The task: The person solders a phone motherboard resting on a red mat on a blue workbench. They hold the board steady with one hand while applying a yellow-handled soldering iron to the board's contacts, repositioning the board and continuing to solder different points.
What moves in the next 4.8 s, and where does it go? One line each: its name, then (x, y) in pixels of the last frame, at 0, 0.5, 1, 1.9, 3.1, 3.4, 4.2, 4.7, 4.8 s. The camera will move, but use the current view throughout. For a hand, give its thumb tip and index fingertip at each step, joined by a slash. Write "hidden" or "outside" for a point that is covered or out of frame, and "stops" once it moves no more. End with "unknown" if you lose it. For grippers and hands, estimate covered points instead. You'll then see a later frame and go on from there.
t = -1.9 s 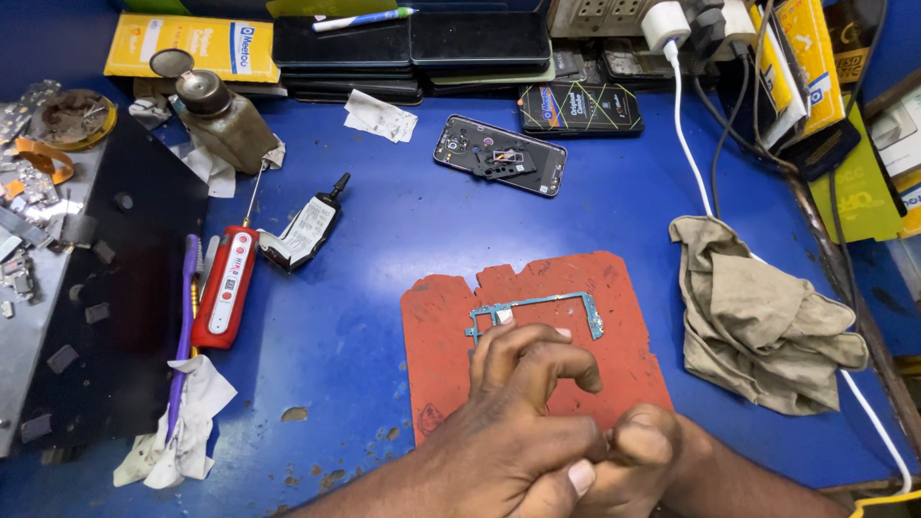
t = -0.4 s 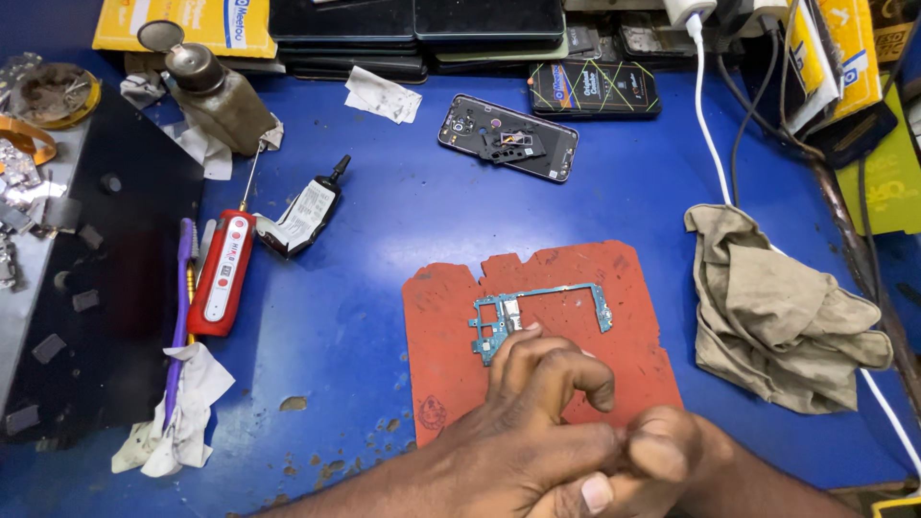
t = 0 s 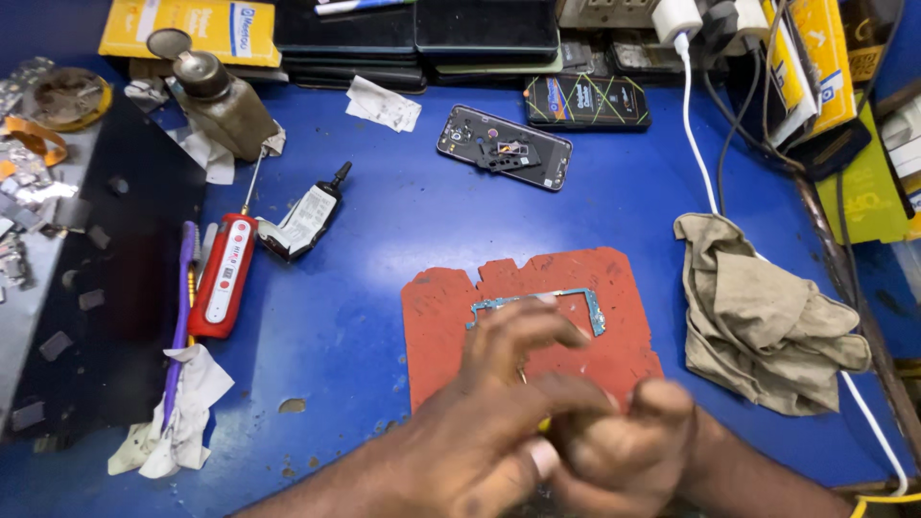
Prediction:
yellow-handled soldering iron: (545, 426) (700, 254) (675, 359) (668, 366) (666, 357) (665, 356) (666, 355) stops
blue phone motherboard: (497, 305) (497, 305) (492, 325) (495, 324) (501, 323) stops
left hand: (550, 453)/(580, 406) (463, 308)/(469, 277) (484, 396)/(486, 313) (487, 400)/(492, 315) (486, 393)/(493, 313) stops
right hand: (560, 445)/(568, 446) (690, 256)/(691, 240) (645, 361)/(638, 342) (637, 365)/(631, 352) (624, 353)/(616, 343) stops

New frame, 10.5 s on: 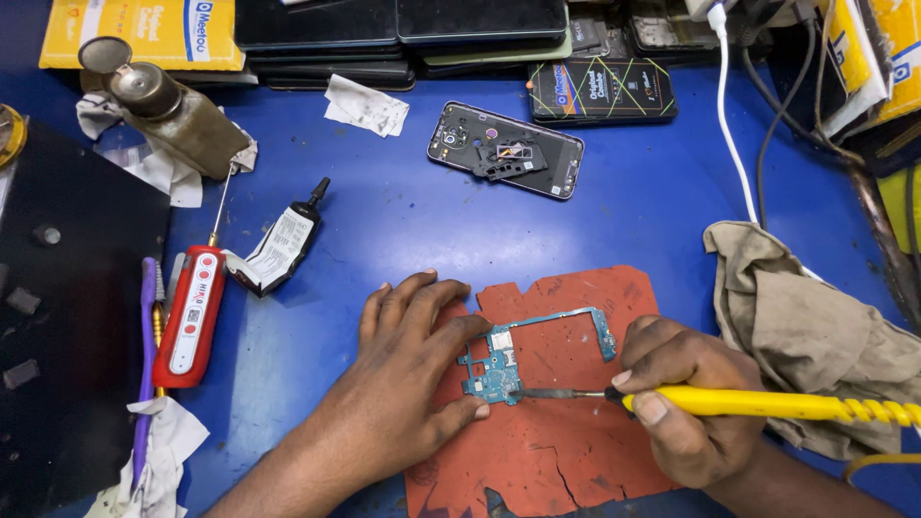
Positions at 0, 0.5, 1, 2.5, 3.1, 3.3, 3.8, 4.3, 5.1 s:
yellow-handled soldering iron: (711, 401) (708, 399) (708, 396) (708, 389) (706, 390) (706, 387) (703, 385) (699, 385) (695, 386)
right hand: (645, 395)/(632, 382) (644, 391)/(631, 379) (644, 387)/(630, 375) (649, 379)/(636, 371) (645, 378)/(634, 370) (644, 378)/(633, 368) (642, 374)/(631, 365) (637, 374)/(626, 363) (629, 372)/(618, 363)

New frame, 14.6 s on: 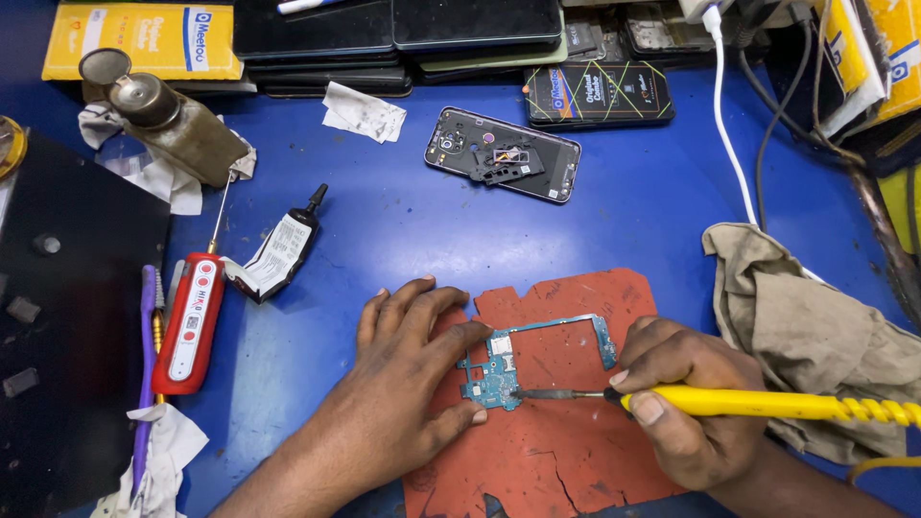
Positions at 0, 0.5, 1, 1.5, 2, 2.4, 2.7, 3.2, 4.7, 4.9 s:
yellow-handled soldering iron: (711, 401) (709, 403) (708, 397) (705, 396) (704, 395) (705, 395) (705, 395) (704, 392) (694, 388) (695, 389)
right hand: (644, 393)/(633, 383) (645, 394)/(634, 382) (647, 388)/(635, 378) (641, 387)/(629, 377) (640, 386)/(628, 376) (639, 385)/(627, 376) (638, 383)/(628, 375) (638, 381)/(630, 374) (629, 374)/(619, 366) (626, 376)/(619, 368)

